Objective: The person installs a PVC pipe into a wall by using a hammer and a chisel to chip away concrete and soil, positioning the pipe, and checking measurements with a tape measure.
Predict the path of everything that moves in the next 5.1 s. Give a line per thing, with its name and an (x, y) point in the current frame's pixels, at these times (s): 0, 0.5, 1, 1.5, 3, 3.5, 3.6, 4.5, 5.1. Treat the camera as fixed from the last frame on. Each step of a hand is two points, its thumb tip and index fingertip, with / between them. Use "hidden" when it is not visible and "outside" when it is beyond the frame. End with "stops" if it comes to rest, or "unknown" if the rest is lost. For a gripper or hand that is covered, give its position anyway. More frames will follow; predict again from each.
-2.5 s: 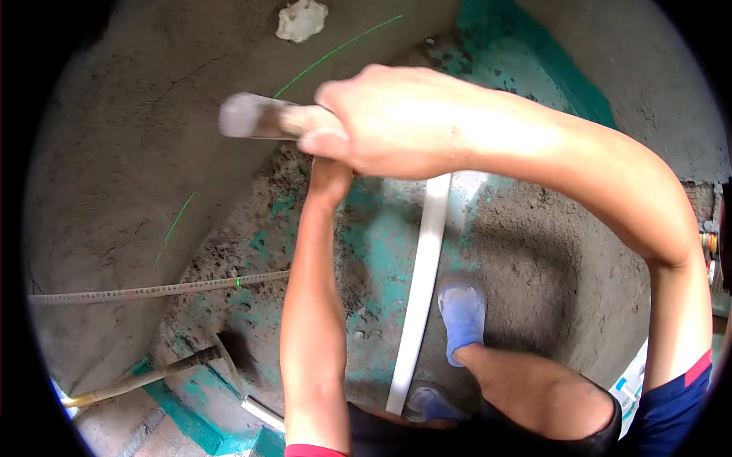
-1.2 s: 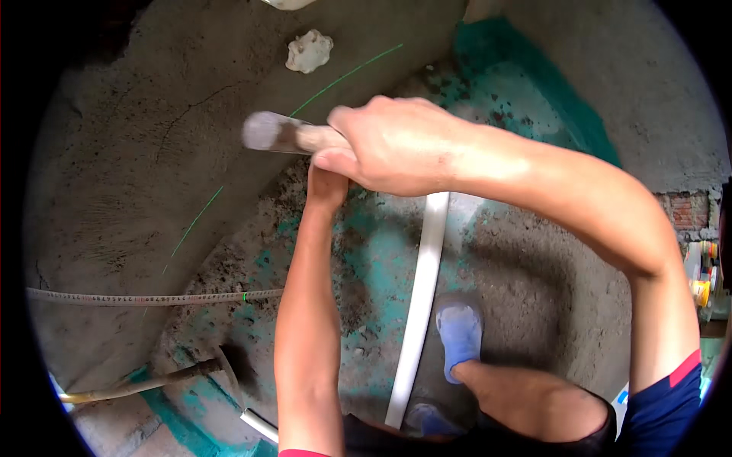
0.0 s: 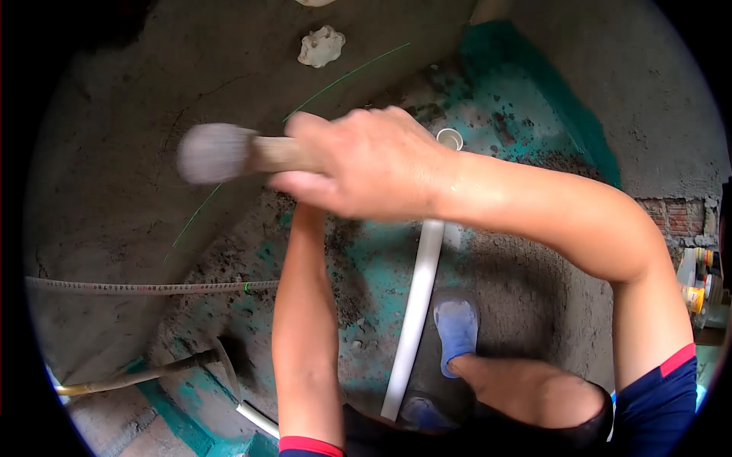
small sledgehammer with wooden handle: (279, 154) (354, 151) (518, 202) hidden (516, 176) (459, 140) (470, 149) (473, 139) (503, 177)
steel chisel: hidden (309, 175) (379, 135) (402, 126) (393, 124) (383, 129) (381, 130) (367, 132) (356, 134)
left hand: (340, 133)/(345, 135) (329, 158)/(337, 160) (396, 136)/(395, 150) (421, 135)/(414, 145) (406, 132)/(403, 143) (409, 134)/(401, 142) (401, 132)/(396, 145) (428, 138)/(417, 150) (383, 139)/(382, 149)
right hand: (294, 177)/(325, 154) (356, 172)/(385, 162) (515, 204)/(512, 227) (549, 128)/(531, 139) (518, 179)/(506, 201) (460, 152)/(467, 164) (470, 161)/(474, 172) (471, 146)/(477, 154) (499, 183)/(493, 200)

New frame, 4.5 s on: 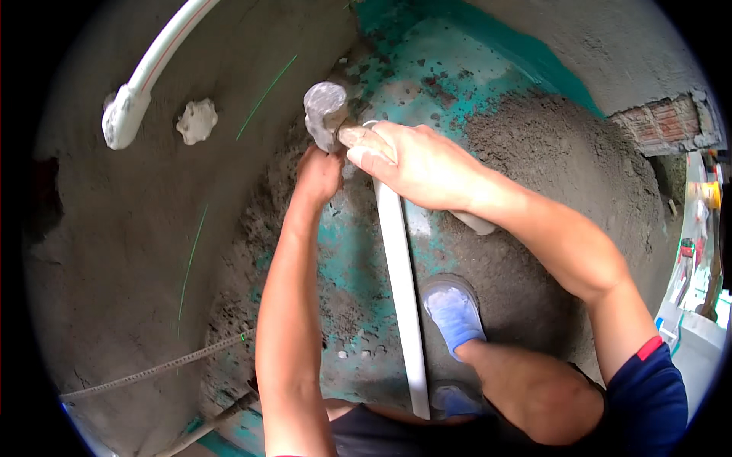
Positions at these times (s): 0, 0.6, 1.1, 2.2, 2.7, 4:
small sledgehammer with wooden handle: (359, 139) (418, 162) (430, 157) (431, 83) (400, 88) (203, 291)
steel chisel: (282, 165) (274, 171) (313, 160) (316, 164) (328, 156) hidden
left hand: (341, 144)/(339, 158) (300, 164)/(304, 174) (327, 164)/(330, 176) (333, 166)/(335, 180) (341, 161)/(339, 177) (281, 209)/(288, 219)
right hand: (351, 153)/(378, 149) (410, 173)/(420, 188) (427, 169)/(431, 190) (419, 144)/(415, 153) (382, 153)/(388, 144) (221, 308)/(226, 266)

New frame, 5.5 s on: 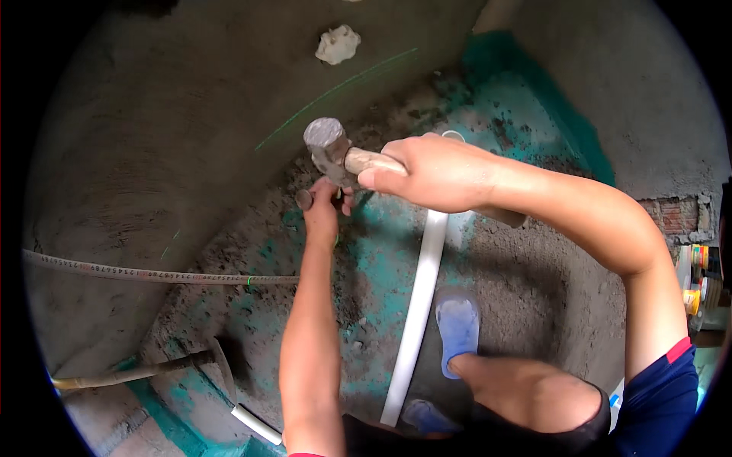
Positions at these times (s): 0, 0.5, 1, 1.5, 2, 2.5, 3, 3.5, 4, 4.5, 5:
small sledgehammer with wooden handle: (366, 161) (420, 159) (316, 123) (275, 118) (370, 141) (379, 143) (323, 54) (355, 127) (403, 148) (517, 228) (535, 221)
steel chisel: (313, 198) (338, 195) hidden hidden hidden (335, 162) (337, 161) (339, 160) (341, 159) (429, 157) (433, 162)
left hand: (330, 180)/(340, 189) (361, 182)/(366, 197) (356, 143)/(359, 149) (350, 143)/(355, 151) (364, 137)/(370, 147) (353, 138)/(362, 155) (369, 127)/(372, 136) (360, 128)/(367, 139) (359, 142)/(365, 155) (439, 152)/(428, 159) (458, 157)/(445, 160)
right hand: (362, 179)/(396, 182) (418, 172)/(449, 183) (345, 154)/(382, 162) (302, 158)/(348, 142) (362, 157)/(393, 149) (377, 158)/(411, 154) (350, 113)/(386, 121) (367, 147)/(403, 147) (398, 160)/(428, 162) (517, 230)/(516, 252) (539, 222)/(531, 247)

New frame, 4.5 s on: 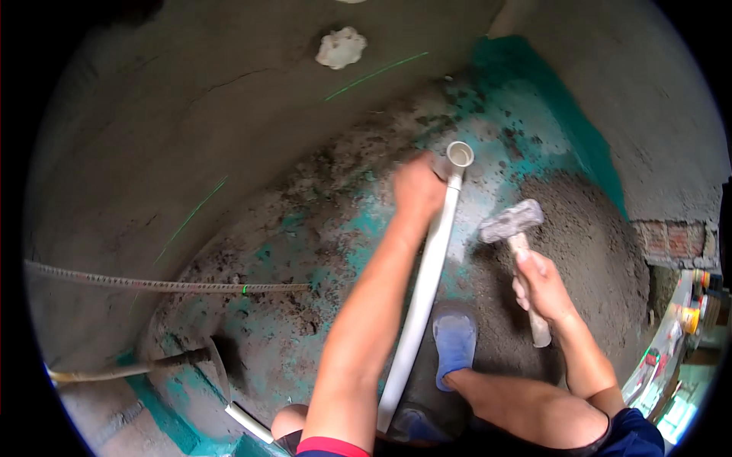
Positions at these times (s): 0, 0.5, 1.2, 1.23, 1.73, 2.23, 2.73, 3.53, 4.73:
small sledgehammer with wooden handle: (520, 249) (540, 244) (573, 190) (551, 189) (524, 216) (514, 204) (435, 153) (486, 179) (464, 145)
steel chisel: (435, 169) (439, 173) (435, 162) (440, 160) (361, 147) (376, 147) (369, 151) (357, 156) (374, 143)
left hand: (445, 165)/(433, 171) (465, 170)/(451, 172) (451, 158)/(444, 158) (452, 158)/(445, 158) (382, 155)/(381, 160) (394, 158)/(384, 160) (398, 159)/(398, 149) (392, 148)/(379, 170) (400, 154)/(394, 157)
right hand: (521, 252)/(518, 273) (544, 245)/(533, 269) (574, 189)/(547, 197) (552, 188)/(532, 200) (525, 216)/(513, 239) (514, 210)/(499, 223) (436, 176)/(458, 176) (481, 192)/(480, 206) (454, 165)/(469, 159)

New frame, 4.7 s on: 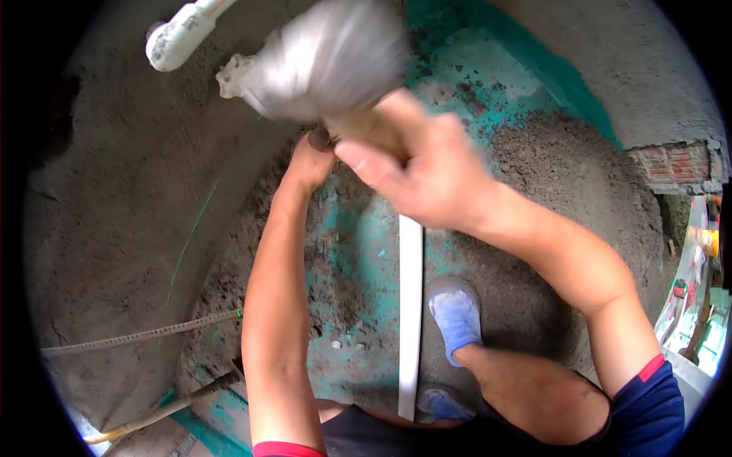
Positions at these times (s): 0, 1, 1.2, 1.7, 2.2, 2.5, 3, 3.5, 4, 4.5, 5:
small sledgehammer with wooden handle: (364, 128) (401, 134) (401, 128) (372, 155) (409, 187) (484, 223) (453, 330) (443, 308) (406, 296) (409, 251) (435, 329)
steel chisel: (320, 141) (316, 139) (324, 135) (349, 164) (377, 196) (393, 215) (377, 214) (371, 214) (349, 210) (360, 204) (362, 213)
left hand: (348, 144)/(345, 148) (340, 135)/(339, 148) (343, 137)/(339, 153) (372, 142)/(367, 134) (382, 171)/(374, 167) (397, 204)/(388, 207) (384, 209)/(378, 208) (382, 207)/(375, 209) (365, 199)/(357, 202) (372, 194)/(363, 197) (371, 199)/(361, 205)
right hand: (351, 156)/(382, 138) (386, 150)/(389, 134) (403, 143)/(409, 141) (384, 167)/(397, 161) (407, 200)/(415, 198) (478, 231)/(480, 244) (449, 298)/(451, 285) (447, 311)/(457, 300) (418, 291)/(422, 282) (426, 269)/(423, 266) (438, 310)/(447, 302)

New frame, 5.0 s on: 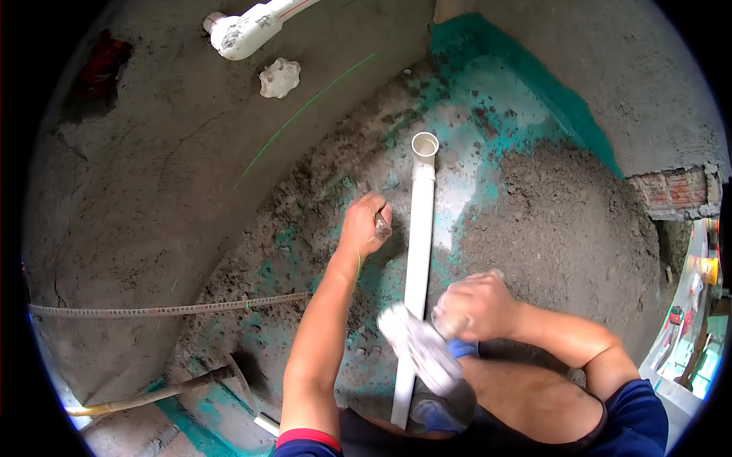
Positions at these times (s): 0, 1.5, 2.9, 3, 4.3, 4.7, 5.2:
small sledgehammer with wooden handle: (444, 328) (445, 309) (500, 195) stops
steel chisel: (380, 221) (379, 240) (475, 248) (479, 242) (475, 239) stops
white PVC pipe with elbow: (417, 280) (417, 280) (417, 280) (417, 280) (369, 265) stops
left hand: (389, 208)/(380, 213) (393, 240)/(387, 243) (428, 265)/(421, 233) (404, 222)/(381, 194) (375, 265)/(354, 244) (374, 266)/(356, 249) (383, 263)/(363, 256)
right hand: (445, 315)/(454, 307) (452, 313)/(452, 301) (465, 229)/(461, 244) (472, 223)/(469, 235) (466, 237)/(479, 235) stops

